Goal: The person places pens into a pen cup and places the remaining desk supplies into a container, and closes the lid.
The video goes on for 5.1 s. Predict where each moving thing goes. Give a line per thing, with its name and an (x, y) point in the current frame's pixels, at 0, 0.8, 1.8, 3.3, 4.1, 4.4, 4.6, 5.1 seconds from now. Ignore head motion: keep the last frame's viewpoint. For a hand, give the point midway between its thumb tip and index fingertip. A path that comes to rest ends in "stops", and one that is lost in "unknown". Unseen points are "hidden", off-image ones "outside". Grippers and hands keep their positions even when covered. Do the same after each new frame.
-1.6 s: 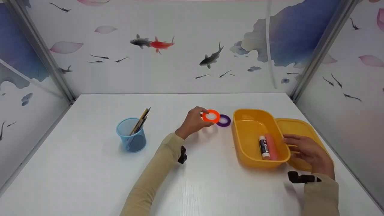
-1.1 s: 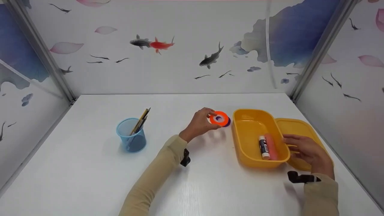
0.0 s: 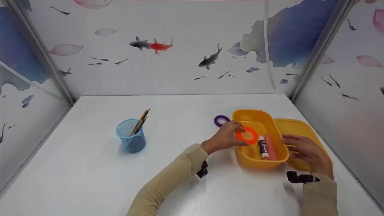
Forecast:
orange tape roll: (247, 136) (254, 147) (251, 152) stops
left hand: (249, 139) (256, 144) (238, 128) (220, 116) (225, 119) (226, 122) stops

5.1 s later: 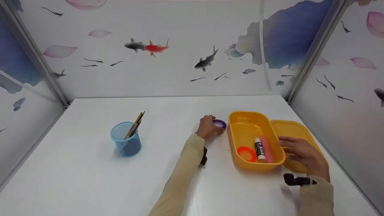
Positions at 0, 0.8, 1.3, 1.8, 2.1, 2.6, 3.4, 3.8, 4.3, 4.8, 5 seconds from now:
purple tape roll: (219, 124) (218, 127) (217, 130) (222, 129) (223, 126) (238, 128) (252, 145) (253, 146) (247, 156) stops
left hand: (222, 125) (221, 127) (221, 130) (225, 130) (226, 127) (241, 129) (255, 145) (256, 146) (249, 131) (234, 131) (234, 134)

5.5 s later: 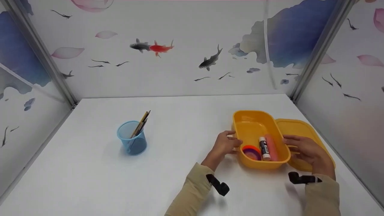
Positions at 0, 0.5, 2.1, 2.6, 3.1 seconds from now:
right hand: (282, 137) (282, 138) (328, 145) unknown

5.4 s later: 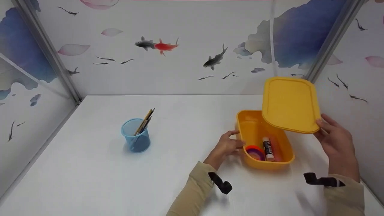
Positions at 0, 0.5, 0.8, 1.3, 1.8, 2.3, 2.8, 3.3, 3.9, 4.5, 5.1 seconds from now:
yellow container lid: (291, 104) (270, 111) (265, 115) (261, 119) (266, 127) (267, 131) (266, 134) stops
left hand: (245, 138) (243, 135) (237, 126) (239, 122) (245, 127) (246, 130) (245, 133) stops
right hand: (317, 115) (299, 116) (294, 119) (289, 122) (290, 128) (290, 135) (288, 140) (288, 141) (286, 135) (285, 134) unknown

